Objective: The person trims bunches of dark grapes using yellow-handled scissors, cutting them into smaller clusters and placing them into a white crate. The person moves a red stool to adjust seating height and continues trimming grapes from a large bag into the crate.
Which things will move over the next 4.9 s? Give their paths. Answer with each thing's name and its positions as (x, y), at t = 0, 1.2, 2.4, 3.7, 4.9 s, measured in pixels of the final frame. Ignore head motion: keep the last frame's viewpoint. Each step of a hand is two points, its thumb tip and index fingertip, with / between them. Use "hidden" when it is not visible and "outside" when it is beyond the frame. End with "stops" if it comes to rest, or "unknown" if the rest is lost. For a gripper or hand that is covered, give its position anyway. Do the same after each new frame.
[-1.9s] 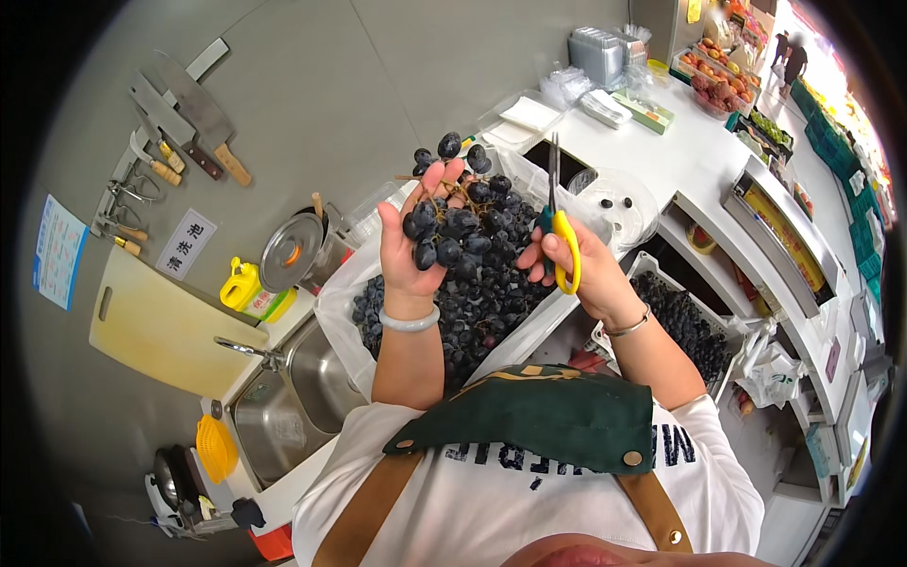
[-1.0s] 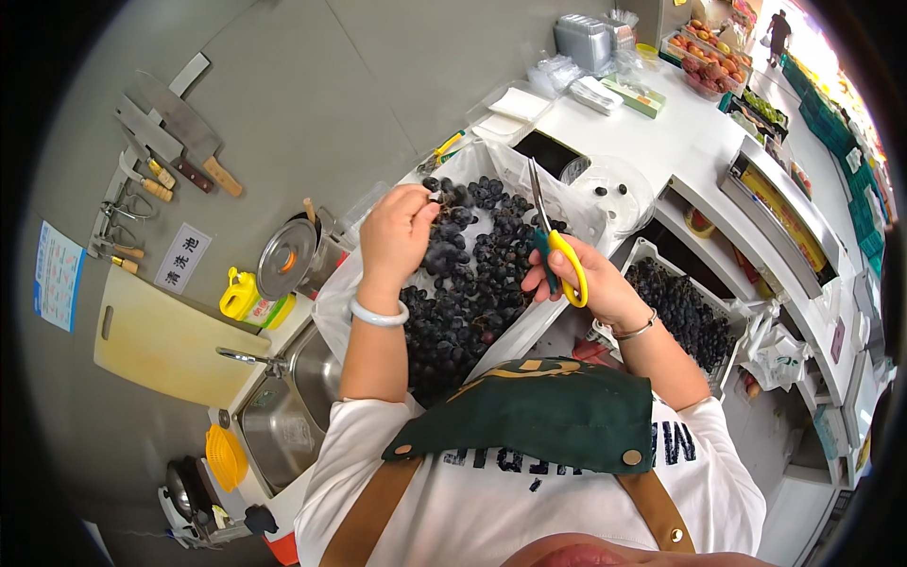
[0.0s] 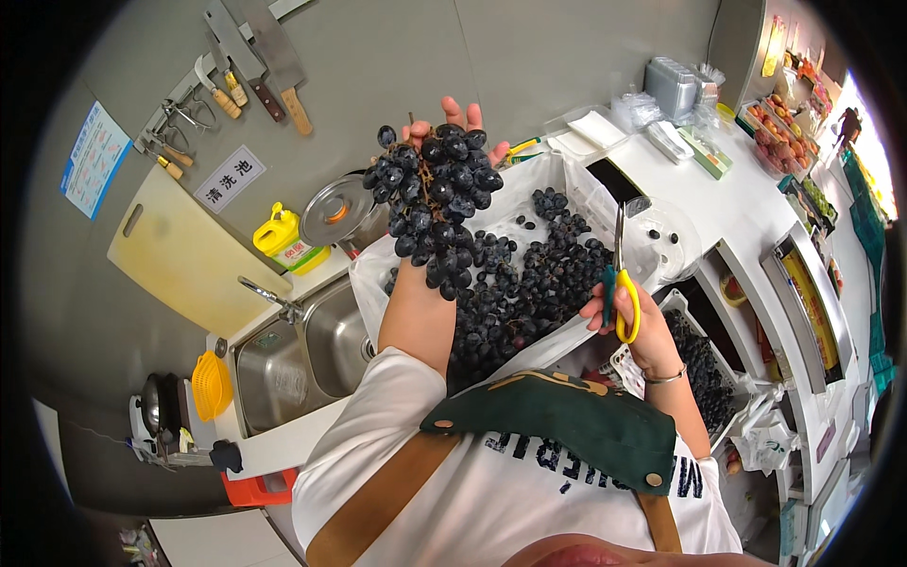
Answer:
yellow-handled scissors: (619, 281) (542, 293) (555, 281) (579, 294) (618, 214)
long bunch of dark grapes: (432, 198) (472, 182) (467, 193) (469, 207) (529, 163)
left hand: (406, 127)/(408, 135) (426, 141)/(445, 138) (421, 154)/(436, 154) (440, 142)/(441, 153) (464, 111)/(477, 102)
right hand: (621, 284)/(598, 288) (536, 314)/(558, 333) (550, 295)/(549, 316) (583, 306)/(565, 321) (607, 223)/(593, 226)

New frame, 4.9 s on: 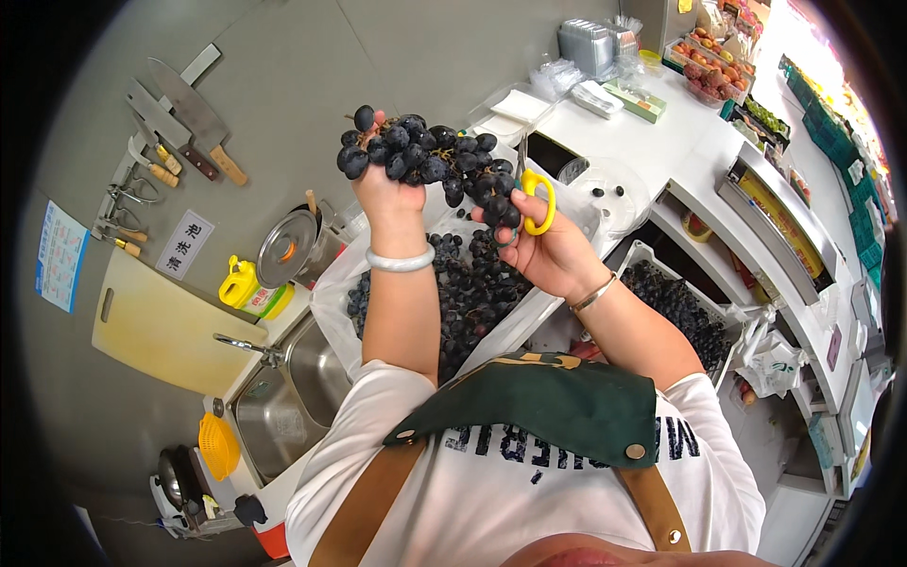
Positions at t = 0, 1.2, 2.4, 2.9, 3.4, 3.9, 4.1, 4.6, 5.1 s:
yellow-handled scissors: (527, 181) (551, 176) (747, 350) (749, 361) (727, 404) (719, 401) (723, 379) (718, 323) (662, 305)
long bunch of dark grapes: (429, 159) (448, 131) (653, 206) (686, 283) (664, 341) (643, 337) (639, 331) (639, 331) hidden
left hand: (363, 128)/(372, 116) (402, 63)/(415, 70) (657, 162)/(654, 172) (697, 250)/(695, 251) (668, 325)/(667, 328) (634, 313)/(628, 309) (640, 308)/(637, 303) (464, 174)/(465, 166) (384, 266)/(386, 262)
right hand: (518, 193)/(506, 200) (557, 173)/(534, 188) (755, 351)/(737, 342) (750, 363)/(739, 357) (728, 402)/(717, 401) (718, 400)/(707, 400) (723, 377)/(711, 379) (717, 318)/(704, 319) (661, 304)/(647, 309)

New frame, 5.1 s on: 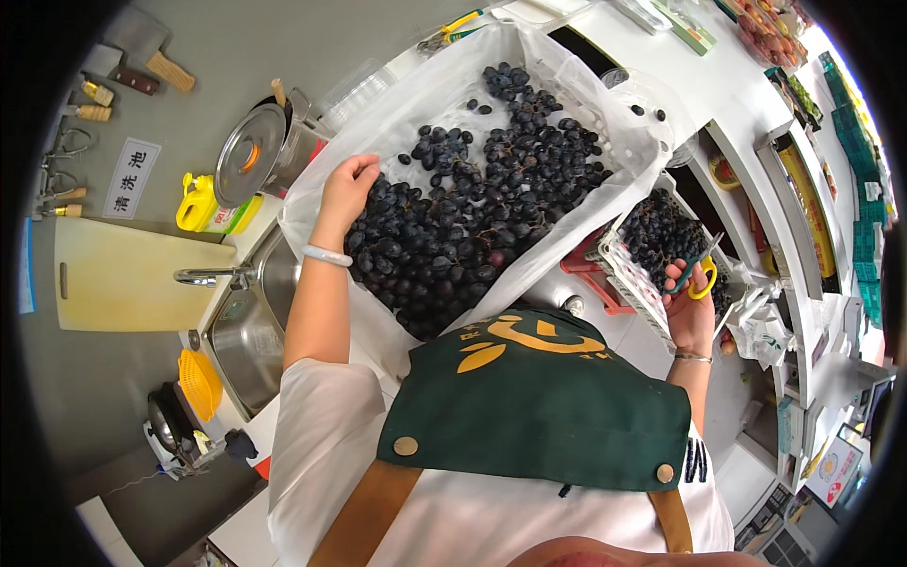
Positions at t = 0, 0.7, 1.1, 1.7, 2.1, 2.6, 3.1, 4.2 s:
yellow-handled scissors: (699, 266) (690, 241) (689, 233) (699, 270) (677, 309) (673, 466) (620, 552) (512, 551)
left hand: (372, 166)/(375, 160) (332, 263)/(335, 256) (331, 246)/(334, 246) (314, 225)/(307, 222) (347, 176)/(339, 180) (591, 225)/(588, 205) (769, 344)/(782, 336) outside
right hand: (699, 266)/(682, 264) (688, 239)/(672, 239) (686, 229)/(671, 231) (687, 263)/(675, 267) (668, 306)/(650, 312) (672, 462)/(662, 458) (627, 549)/(622, 540) (520, 554)/(523, 545)

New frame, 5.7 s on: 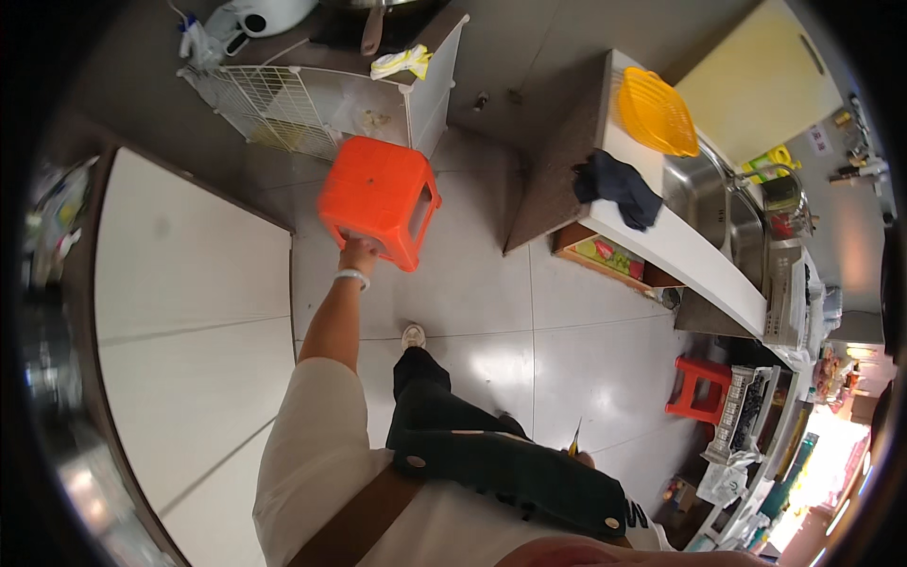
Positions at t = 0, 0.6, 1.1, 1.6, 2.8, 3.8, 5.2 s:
yellow-handled scissors: (574, 447) (521, 475) (521, 493) (562, 535) (673, 492) (713, 404) (797, 342)
red plastic stool: (378, 198) (381, 194) (440, 295) (573, 342) (681, 398) hidden hidden
left hand: (378, 250)/(370, 242) (387, 206)/(374, 199) (436, 317)/(431, 303) (574, 364)/(573, 350) (681, 418)/(675, 410) (733, 379)/(731, 376) (794, 248)/(795, 245)
right hand: (561, 448)/(570, 461) (507, 474)/(510, 490) (512, 490)/(508, 502) (560, 529)/(550, 539) (675, 487)/(666, 496) (715, 399)/(712, 406) (793, 344)/(796, 346)

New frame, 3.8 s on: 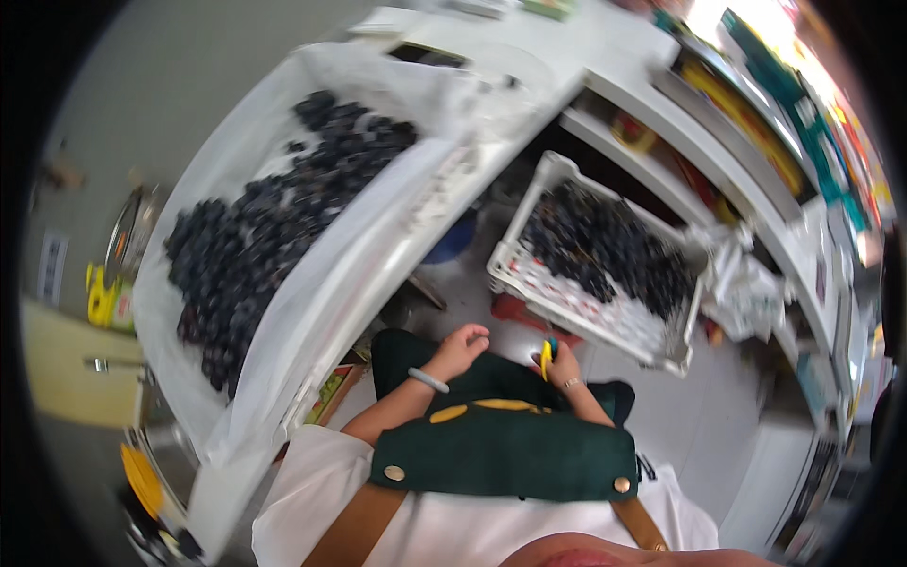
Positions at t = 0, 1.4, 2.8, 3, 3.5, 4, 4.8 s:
yellow-handled scissors: (546, 354) (331, 247) (310, 277) (303, 282) (336, 279) (335, 224) (218, 199)
large bunch of dark grapes: hidden (230, 218) (225, 235) (220, 247) (234, 244) (181, 202) (172, 230)
white bag-lined crate of grapes: (298, 234) (284, 215) (294, 234) (288, 237) (299, 243) (306, 241) (306, 241)
left hand: (485, 343)/(484, 333) (183, 238)/(178, 236) (197, 223)/(195, 234) (196, 230)/(189, 240) (196, 217)/(209, 231) (131, 210)/(149, 189) (153, 240)/(174, 201)
right hand: (536, 354)/(555, 349) (335, 266)/(355, 234) (329, 299)/(347, 267) (331, 300)/(347, 267) (343, 298)/(361, 262) (310, 252)/(332, 247) (185, 211)/(196, 220)

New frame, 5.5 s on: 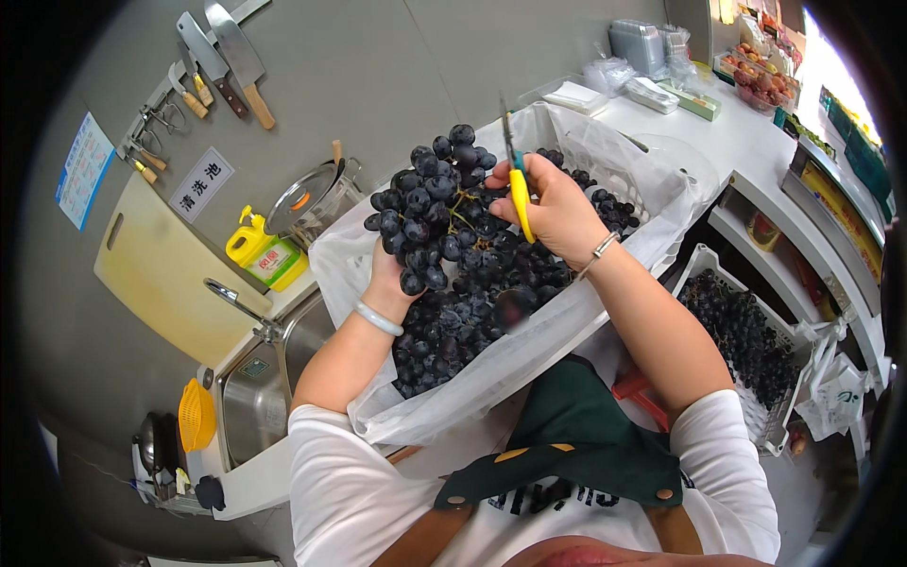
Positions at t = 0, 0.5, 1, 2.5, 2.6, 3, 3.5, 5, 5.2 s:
yellow-handled scissors: (517, 181) (533, 157) (536, 161) (508, 193) (508, 190) (528, 181) (527, 202) (593, 207) (586, 214)
large bunch of dark grapes: (437, 207) (440, 209) (432, 201) (401, 197) (399, 196) (411, 197) (440, 218) (462, 242) (465, 248)
left hand: (402, 206)/(437, 190) (405, 205)/(435, 198) (403, 201)/(434, 187) (371, 211)/(387, 196) (370, 210)/(387, 194) (371, 208)/(392, 192) (363, 205)/(401, 191) (430, 212)/(427, 208) (433, 213)/(430, 209)
right hand: (494, 200)/(501, 176) (505, 176)/(507, 169) (507, 180)/(513, 170) (470, 225)/(475, 202) (473, 221)/(478, 199) (494, 201)/(502, 187) (495, 220)/(500, 222) (573, 216)/(570, 218) (566, 224)/(570, 226)

